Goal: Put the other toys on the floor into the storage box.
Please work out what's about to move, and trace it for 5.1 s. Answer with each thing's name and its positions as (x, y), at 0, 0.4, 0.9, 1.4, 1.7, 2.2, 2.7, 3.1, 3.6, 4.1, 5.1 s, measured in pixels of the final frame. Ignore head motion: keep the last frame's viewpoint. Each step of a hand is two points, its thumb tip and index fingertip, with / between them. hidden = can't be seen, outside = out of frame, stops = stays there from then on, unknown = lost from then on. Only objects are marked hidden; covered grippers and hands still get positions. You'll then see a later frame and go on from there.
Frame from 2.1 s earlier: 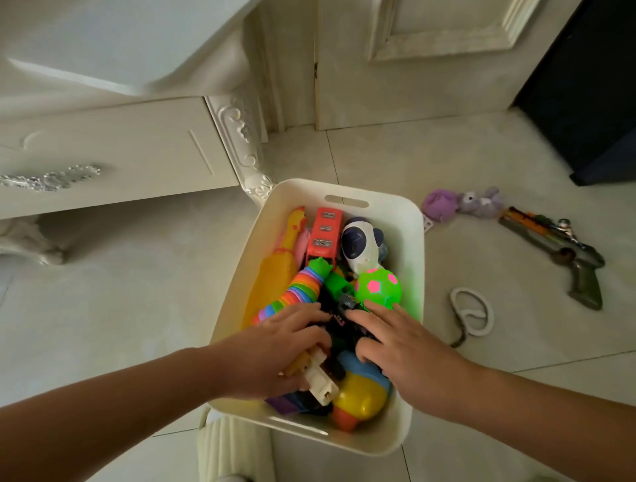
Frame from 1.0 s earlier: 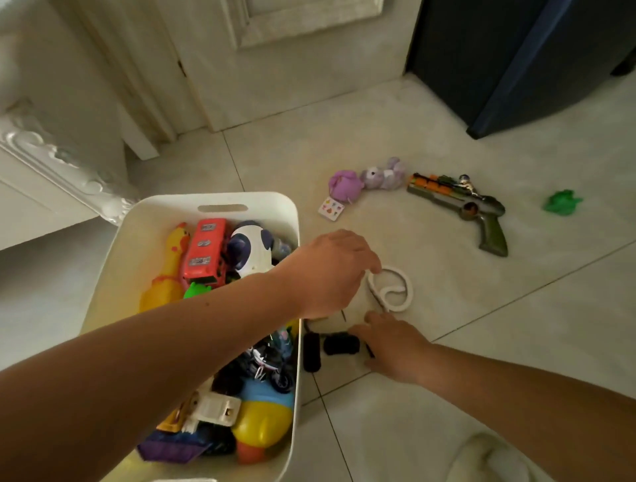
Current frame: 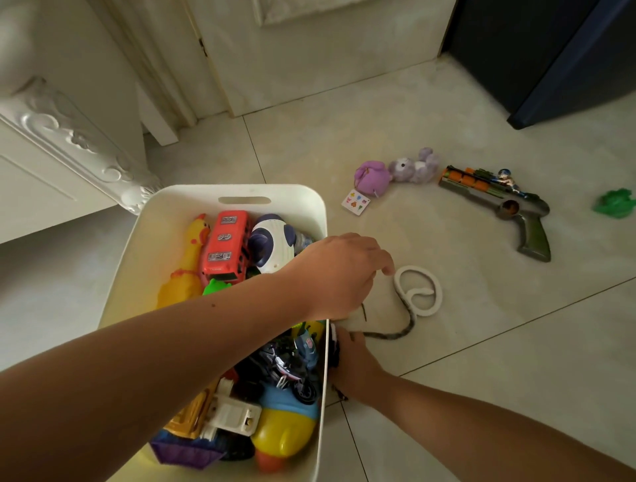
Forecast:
small white toy car: (333, 348) (337, 338) (341, 314) (345, 315) (355, 281) (339, 235) (172, 273) (145, 303) (143, 289) (235, 234) hidden
small white toy car: hidden hidden (359, 348) (352, 344) (370, 292) (382, 270) (268, 255) (204, 269) (194, 277) (268, 242) (306, 227)
small yellow toy car: (341, 392) (339, 382) (372, 369) (371, 356) (388, 307) (411, 288) (304, 278) (243, 297) (276, 259) (306, 240) (313, 264)
left hand: (366, 266)/(391, 265) (353, 267)/(383, 266) (347, 257)/(379, 257) (345, 259)/(377, 259) (355, 251)/(377, 229) (313, 226)/(337, 243) (180, 294)/(204, 272) (174, 302)/(197, 289) (187, 298)/(193, 279) (254, 244)/(258, 238) (245, 255)/(253, 247)
right hand: (326, 361)/(325, 333) (320, 357)/(320, 330) (352, 319)/(348, 331) (335, 312)/(350, 329) (347, 261)/(348, 279) (329, 223)/(319, 225) (251, 251)/(236, 234) (187, 273)/(168, 238) (246, 254)/(239, 252) (288, 222)/(293, 212) (291, 218)/(288, 217)

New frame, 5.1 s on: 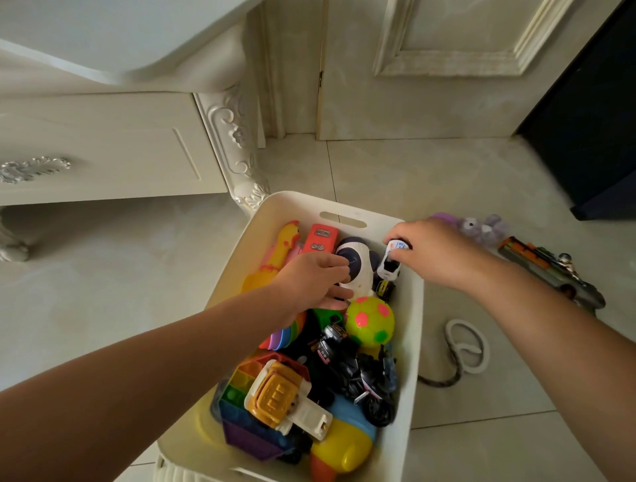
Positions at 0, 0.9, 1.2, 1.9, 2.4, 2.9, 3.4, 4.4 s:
green and orange toy gun: (555, 276) (555, 276) (555, 276) (562, 253) (456, 171) (423, 125) (444, 118) (289, 319)
purple plush toy with tag: (444, 220) (444, 220) (444, 220) (444, 220) (445, 221) (445, 222) (481, 255) (369, 257)
lilac plush rabbit: (482, 230) (482, 230) (482, 230) (482, 230) (482, 230) (491, 233) (522, 270) (389, 311)
small white toy car: (393, 258) hidden hidden hidden hidden (386, 275) stops
left hand: (350, 270)/(352, 264) (513, 277)/(519, 270) (501, 298)/(500, 290) (547, 284)/(517, 281) (493, 213)/(487, 201) (462, 177)/(451, 162) (484, 187)/(479, 166) (291, 335)/(302, 347)
right hand: (392, 248)/(385, 246) (546, 328)/(536, 312) (570, 321)/(580, 301) (540, 298)/(544, 297) (502, 232)/(506, 235) (437, 225)/(440, 220) (464, 260)/(460, 256) (344, 257)/(349, 254)

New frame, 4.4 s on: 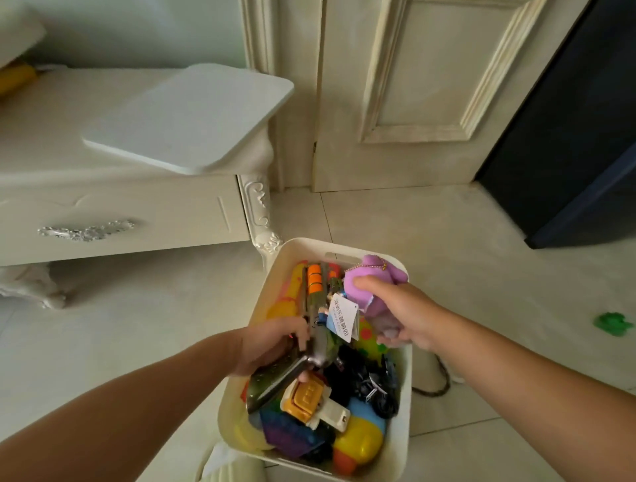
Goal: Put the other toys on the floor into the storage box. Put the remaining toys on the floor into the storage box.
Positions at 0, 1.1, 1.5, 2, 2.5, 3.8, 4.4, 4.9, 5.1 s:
green and orange toy gun: (313, 333) (313, 303) (319, 295) (347, 278) (323, 266) (382, 289) stops
purple plush toy with tag: (370, 281) (353, 274) (383, 254) (419, 248) (363, 261) (295, 329) hidden hidden hidden
lilac plush rabbit: (386, 320) (389, 316) (407, 304) (434, 303) (390, 309) (346, 329) stops
left hand: (318, 342)/(325, 353) (336, 324)/(313, 286) (365, 322)/(319, 274) (380, 288)/(352, 257) (295, 242)/(307, 248) (363, 295)/(376, 266) (532, 342)/(534, 320) (520, 358)/(521, 319) (525, 363)/(520, 319)
right hand: (353, 282)/(355, 280) (341, 268)/(345, 251) (370, 242)/(375, 231) (403, 235)/(410, 223) (342, 250)/(344, 240) (395, 278)/(387, 259) (600, 342)/(589, 327) (598, 328)/(617, 306) (595, 324)/(609, 312)

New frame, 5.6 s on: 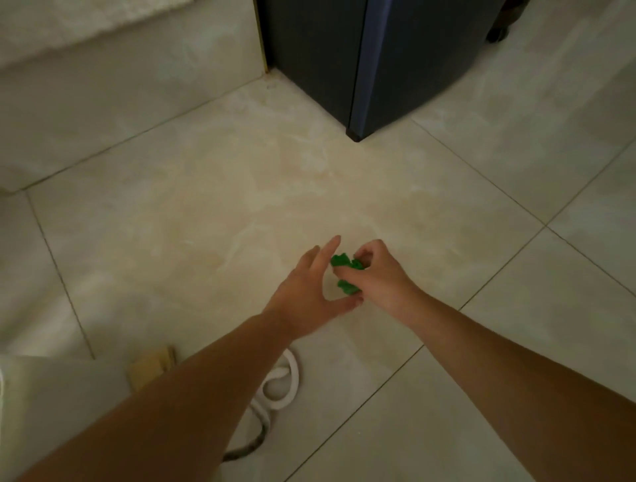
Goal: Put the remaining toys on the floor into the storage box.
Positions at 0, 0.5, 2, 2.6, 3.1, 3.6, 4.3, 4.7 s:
small green toy: (348, 273) (45, 359) outside outside outside outside outside hidden
bamboo clapper with red string: (151, 368) (151, 368) (130, 344) (42, 305) outside outside hidden hidden
rubber toy snake: (273, 388) (273, 388) (273, 388) (261, 379) (260, 384) (203, 414) (48, 479) hidden
left hand: (360, 297)/(338, 237) (76, 391)/(92, 311) (42, 408)/(55, 384) outside/(4, 354) outside outside outside unknown
right hand: (335, 268)/(354, 257) (193, 357)/(204, 349) (19, 359)/(2, 406) (240, 442)/(234, 364) (245, 411)/(253, 378) (209, 463)/(203, 418) outside unknown

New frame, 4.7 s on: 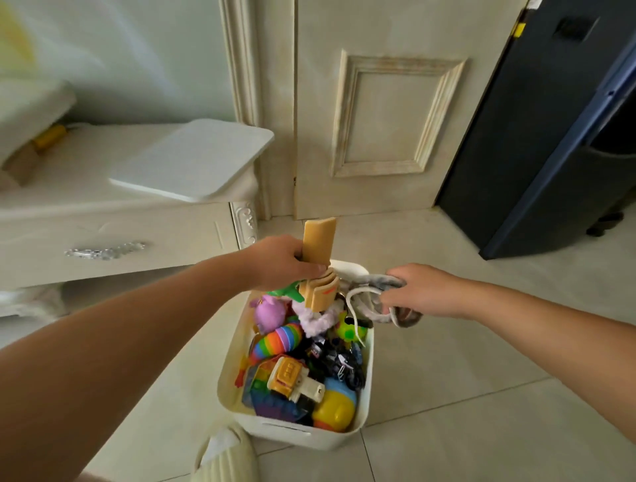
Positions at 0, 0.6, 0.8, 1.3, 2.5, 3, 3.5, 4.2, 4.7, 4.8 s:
white storage box: (298, 353) (298, 353) (298, 353) (298, 353) (298, 353) (298, 353) (298, 353) (297, 350) (347, 323) (356, 325)
small green toy: (288, 292) (256, 343) (242, 355) (223, 354) (311, 324) (302, 359) (330, 321) stops
bamboo clapper with red string: (318, 264) (291, 317) (275, 332) (264, 338) (296, 280) stops
rubber toy snake: (376, 300) (317, 394) (313, 402) stops
left hand: (324, 269)/(309, 278) (296, 319)/(281, 330) (282, 334)/(265, 343) (257, 331)/(249, 341) (294, 296)/(289, 287) (283, 360)/(285, 347) (299, 394)/(271, 410) (317, 405)/(308, 411) (291, 348)/(292, 330) (295, 341)/(297, 321)
right hand: (376, 305)/(387, 305) (318, 372)/(313, 339) (328, 408)/(311, 373) (259, 311)/(260, 300) (299, 333)/(300, 308) (302, 358)/(305, 345) (368, 305)/(384, 291) (374, 313)/(370, 315) (407, 344)/(421, 344) (411, 356)/(427, 355)

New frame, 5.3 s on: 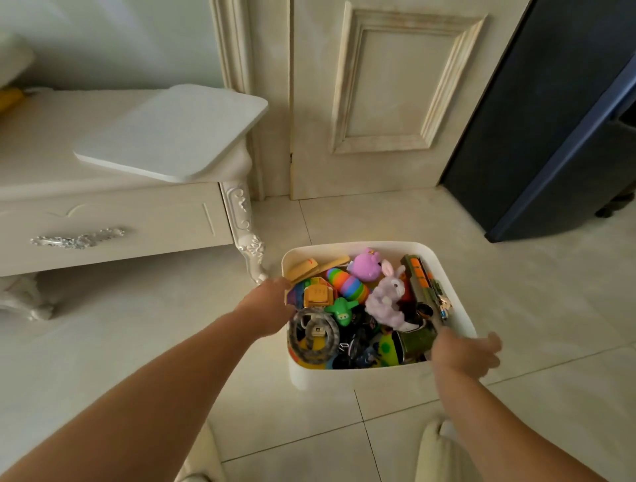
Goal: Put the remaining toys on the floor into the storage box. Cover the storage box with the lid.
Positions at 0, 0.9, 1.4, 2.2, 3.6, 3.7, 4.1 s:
white storage box: (373, 313) (370, 315) (370, 315) (370, 315) (363, 302) (361, 294) (344, 240)
white box lid: (174, 131) (175, 128) (232, 150) (374, 294) (359, 277) (358, 268) (342, 219)
left hand: (295, 298)/(292, 283) (185, 164)/(194, 176) (196, 178)/(198, 174) (319, 320)/(318, 321) (301, 317)/(292, 319) (302, 305)/(292, 307) (294, 246)/(288, 246)
right hand: (443, 333)/(485, 336) (273, 224)/(278, 208) (329, 196)/(335, 188) (427, 291)/(457, 277) (409, 300)/(437, 294) (410, 287)/(432, 275) (385, 233)/(407, 224)

